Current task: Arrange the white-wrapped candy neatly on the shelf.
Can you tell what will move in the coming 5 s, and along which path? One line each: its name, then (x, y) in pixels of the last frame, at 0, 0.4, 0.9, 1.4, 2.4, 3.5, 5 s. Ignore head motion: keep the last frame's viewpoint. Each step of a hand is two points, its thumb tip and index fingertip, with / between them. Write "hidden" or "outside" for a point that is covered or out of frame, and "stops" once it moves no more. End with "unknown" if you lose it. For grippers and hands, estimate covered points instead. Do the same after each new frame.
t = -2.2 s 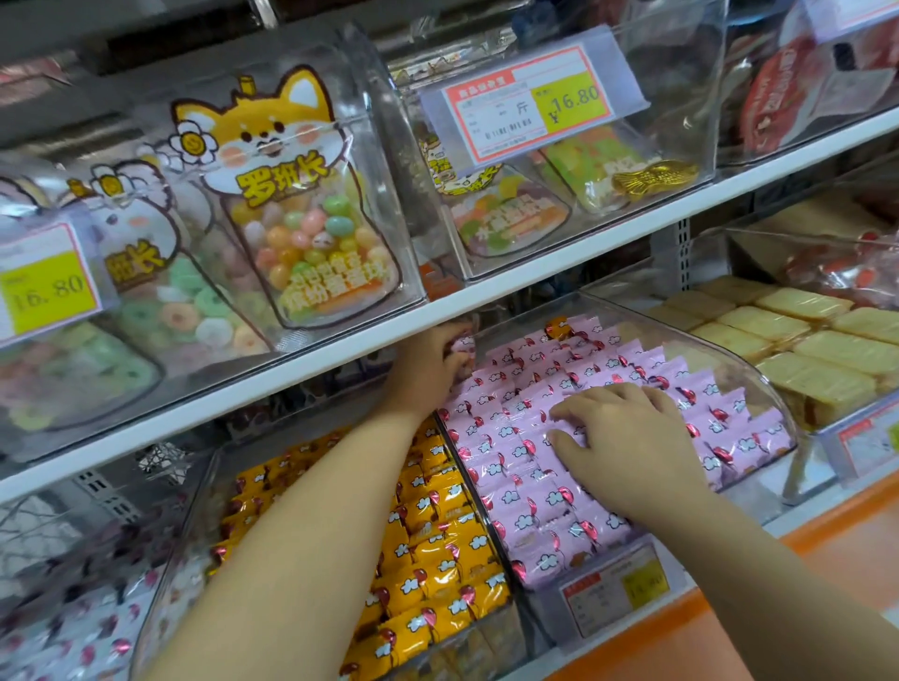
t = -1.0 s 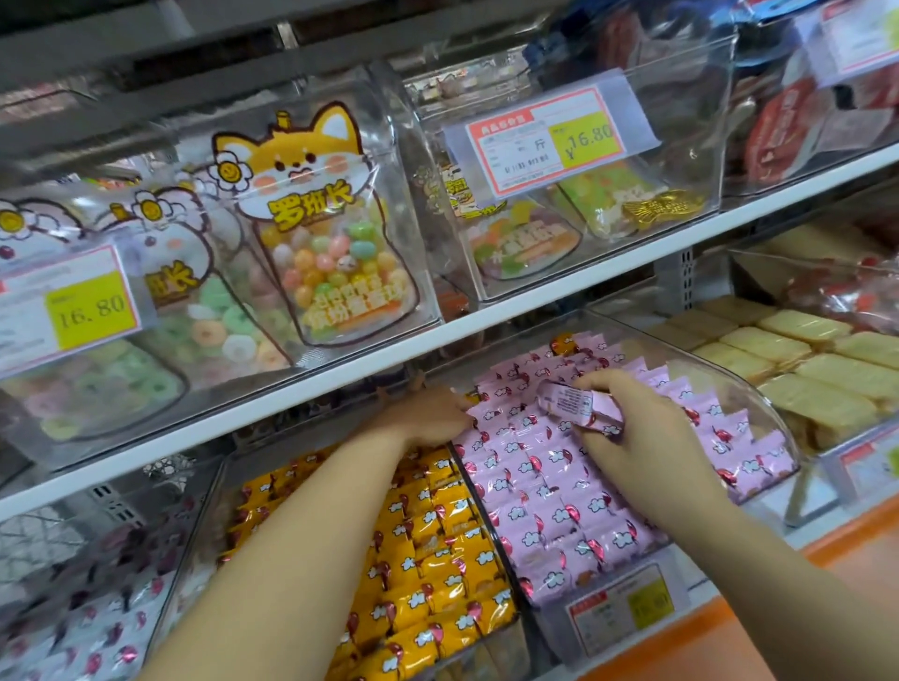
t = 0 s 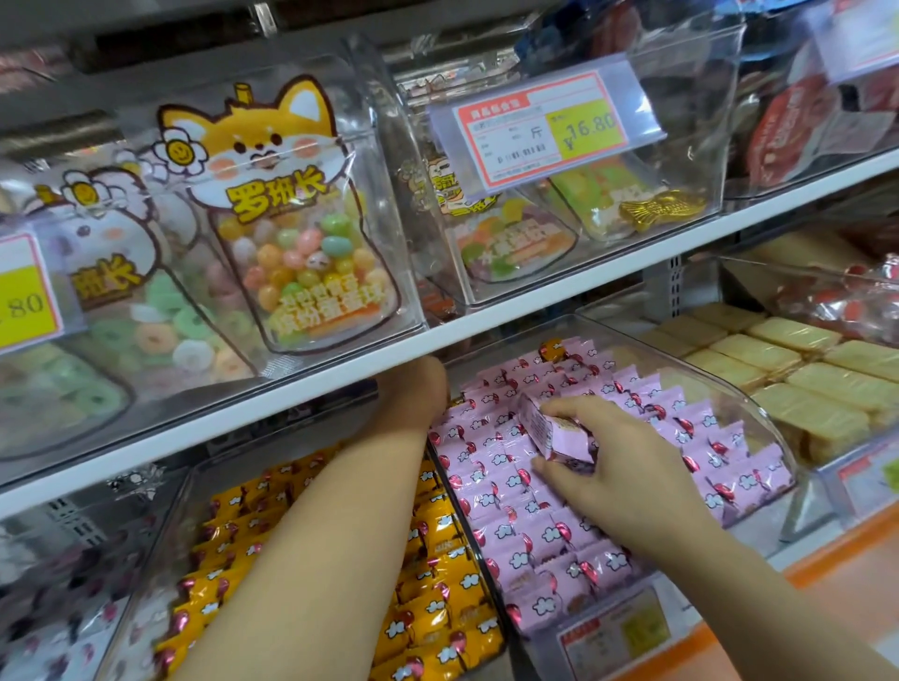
pink-wrapped candy bar: (555, 431) (557, 432) (580, 395) (543, 408) (446, 366) (438, 375) (443, 373)
orange-wrapped candy bar: hidden (457, 396) (444, 389) (504, 480) stops
left hand: (422, 373)/(421, 370) (441, 376)/(446, 389) (370, 353)/(369, 356) (530, 417)/(543, 345) (448, 360)/(440, 340) (444, 366)/(437, 349) (453, 380)/(437, 349)
right hand: (534, 455)/(536, 399) (530, 449)/(534, 393) (569, 412)/(569, 376) (524, 421)/(528, 368) (532, 439)/(527, 408) (531, 439)/(522, 413) (531, 438)/(521, 415)

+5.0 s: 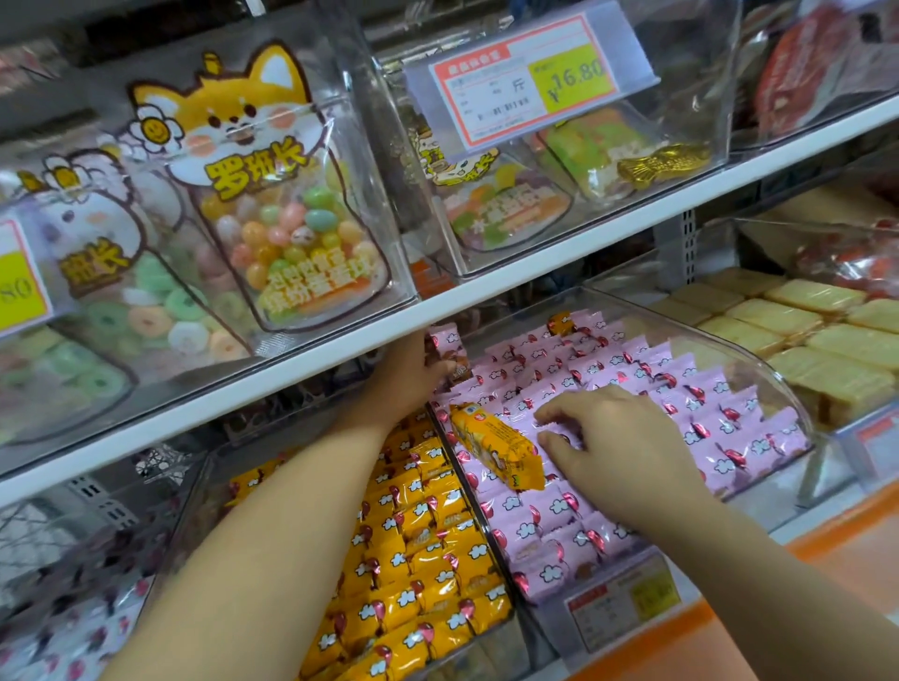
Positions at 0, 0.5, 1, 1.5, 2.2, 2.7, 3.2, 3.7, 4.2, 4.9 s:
orange-wrapped candy bar: (497, 447) (497, 447) (497, 447) (489, 468) outside (244, 539) (450, 412) (469, 407) (462, 408) (396, 464)
left hand: (458, 358)/(442, 327) (458, 350)/(443, 314) (449, 377)/(453, 406) (386, 427)/(411, 404) (234, 662)/(216, 550) (193, 640)/(211, 567) (371, 464)/(377, 437) (405, 393)/(411, 399) (392, 386)/(400, 385) (341, 453)/(358, 449)
right hand: (535, 411)/(525, 389) (532, 407)/(522, 383) (535, 411)/(523, 388) (483, 461)/(498, 411) (275, 621)/(247, 554) (350, 502)/(348, 446) (483, 407)/(503, 377) (492, 403)/(506, 379) (484, 403)/(499, 380) (440, 415)/(447, 396)

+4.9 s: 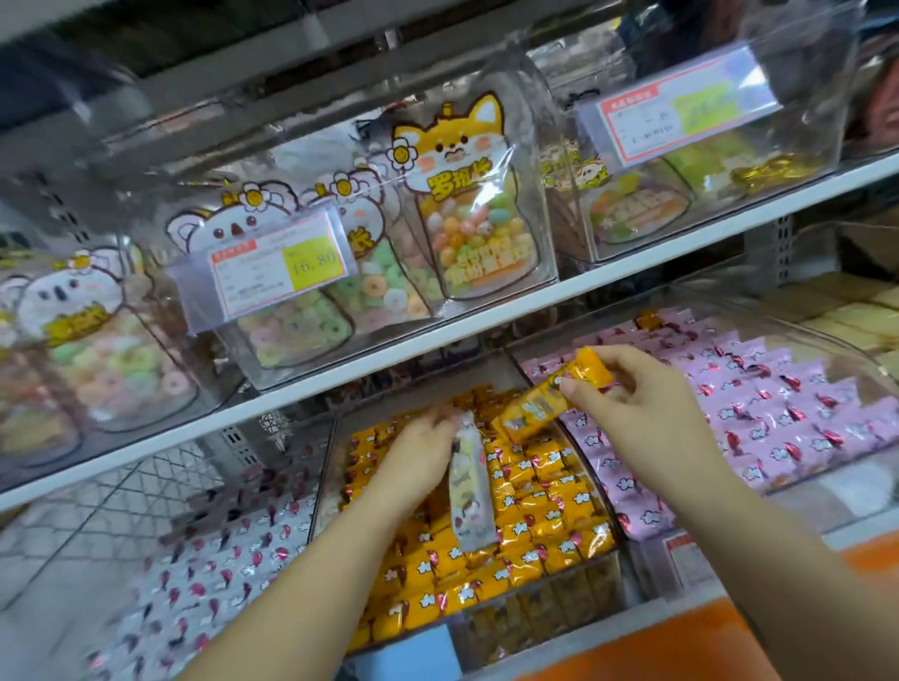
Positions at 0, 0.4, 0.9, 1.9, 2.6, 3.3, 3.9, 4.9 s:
orange-wrapped candy bar: (552, 395) (535, 401) (470, 356) hidden hidden hidden hidden hidden
white-wrapped candy bar: (471, 484) (470, 509) stops
orange-wrapped candy bar: (648, 320) (648, 320) (648, 320) (648, 320) (648, 320) (648, 320) (646, 318) (647, 372)
left hand: (459, 412)/(469, 412) (528, 415)/(543, 361) (476, 361)/(446, 333) (481, 375)/(498, 348) (481, 372)/(505, 353) (660, 333)/(661, 330) (634, 308)/(632, 311) (587, 337)/(591, 342)
right hand: (561, 376)/(568, 361) (534, 410)/(537, 388) (556, 441)/(544, 409) (553, 432)/(543, 408) (555, 431)/(544, 409) (842, 375)/(827, 352) (846, 371)/(817, 336) (659, 402)/(655, 339)

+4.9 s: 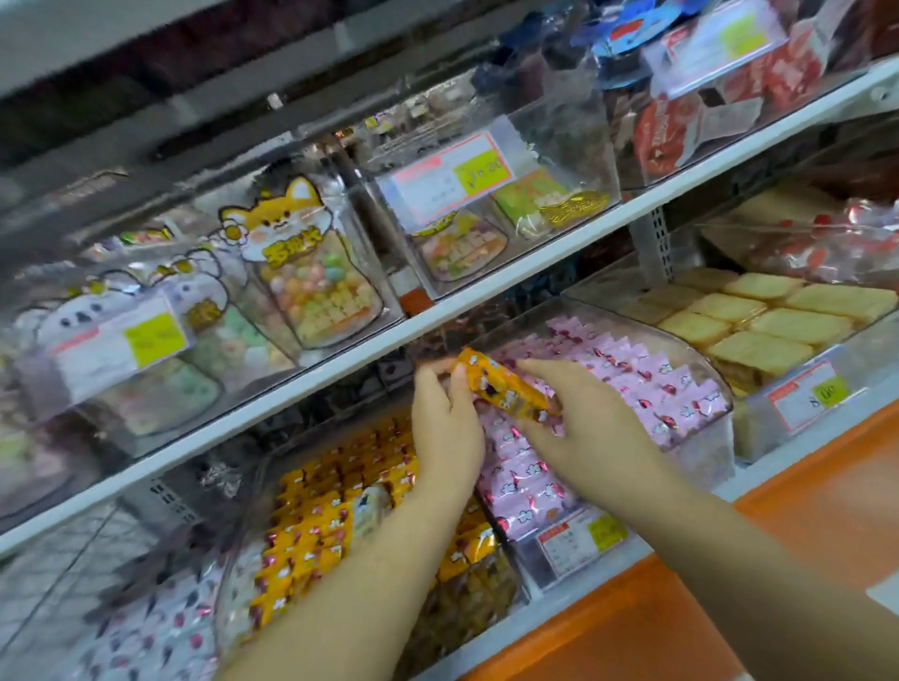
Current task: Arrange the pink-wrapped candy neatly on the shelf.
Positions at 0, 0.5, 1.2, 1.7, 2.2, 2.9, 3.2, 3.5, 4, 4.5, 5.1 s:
white-wrapped candy bar: (369, 515) (369, 515) hidden hidden hidden (331, 530) (306, 539) (49, 664) outside outside outside
orange-wrapped candy bar: (506, 386) (305, 486) (274, 475) (285, 468) hidden hidden hidden hidden hidden hidden hidden
left hand: (455, 362)/(461, 364) (257, 483)/(271, 469) (227, 570)/(232, 528) (228, 565)/(231, 526) (228, 566)/(233, 526) (214, 579)/(224, 545) (123, 650)/(143, 611) outside outside outside outside
right hand: (514, 412)/(507, 357) (308, 509)/(294, 452) (270, 484)/(269, 451) (298, 475)/(279, 450) (301, 496)/(291, 477) (322, 551)/(343, 478) (334, 541)/(320, 506) (129, 634)/(105, 601) (54, 680)/(52, 646) (178, 535)/(191, 505) (189, 512)/(185, 511)

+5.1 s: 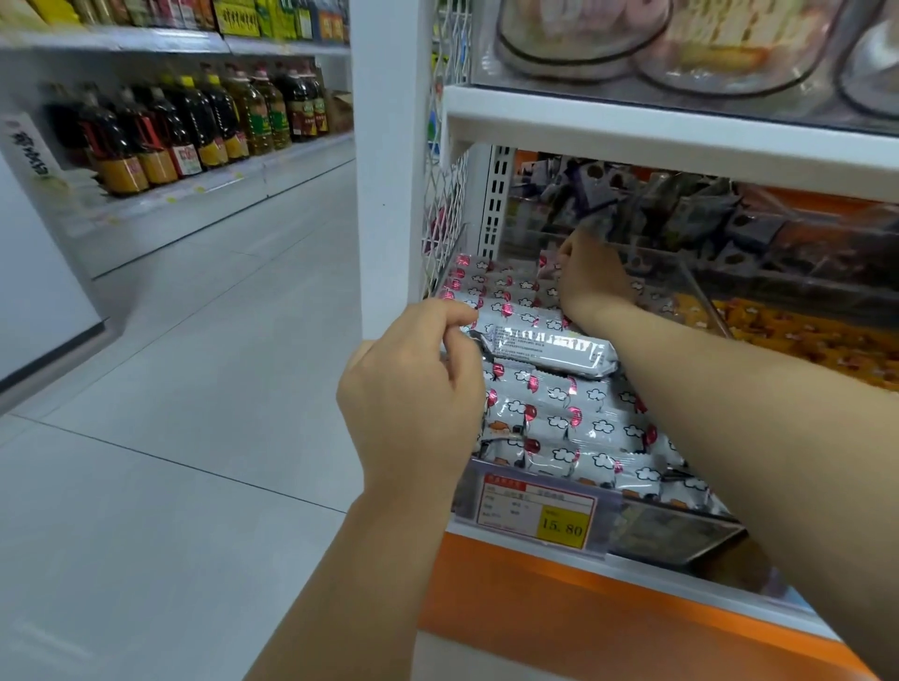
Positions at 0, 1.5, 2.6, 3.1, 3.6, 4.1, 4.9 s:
white-wrapped candy bar: (545, 347) (545, 352) (589, 240) (561, 265) hidden hidden hidden
pink-wrapped candy bar: hidden hidden (670, 395) (670, 395) (670, 395) (673, 415) outside
left hand: (450, 316)/(477, 309) (507, 363)/(491, 291) (506, 352)/(520, 305) (512, 353)/(524, 321) (511, 354)/(526, 323) (520, 350)/(534, 322) outside
right hand: (580, 258)/(566, 253) (573, 363)/(576, 312) (599, 246)/(605, 209) (573, 263)/(554, 245) (581, 275)/(551, 252) (622, 389)/(609, 319) outside

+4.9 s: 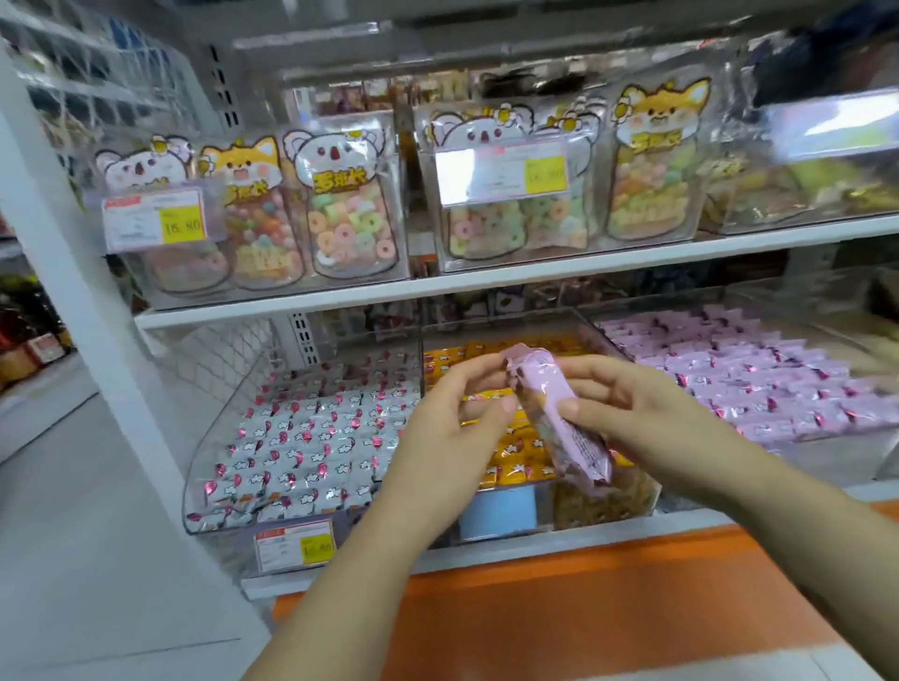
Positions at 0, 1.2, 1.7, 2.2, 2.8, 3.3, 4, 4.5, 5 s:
pink-wrapped candy bar: (560, 417) outside (772, 290) (732, 294) (703, 297) hidden hidden hidden hidden
left hand: (515, 395)/(520, 350) outside (761, 303)/(763, 258) (714, 295)/(731, 262) (700, 300)/(691, 282) (736, 318)/(718, 305) (800, 334)/(759, 317) (781, 344)/(754, 324) (777, 402)/(752, 373)
right hand: (552, 411)/(529, 374) outside (854, 367)/(871, 338) (846, 367)/(875, 326) (844, 368)/(873, 328) (843, 368)/(875, 328) (847, 374)/(874, 331) (835, 374)/(837, 337) (788, 411)/(773, 386)

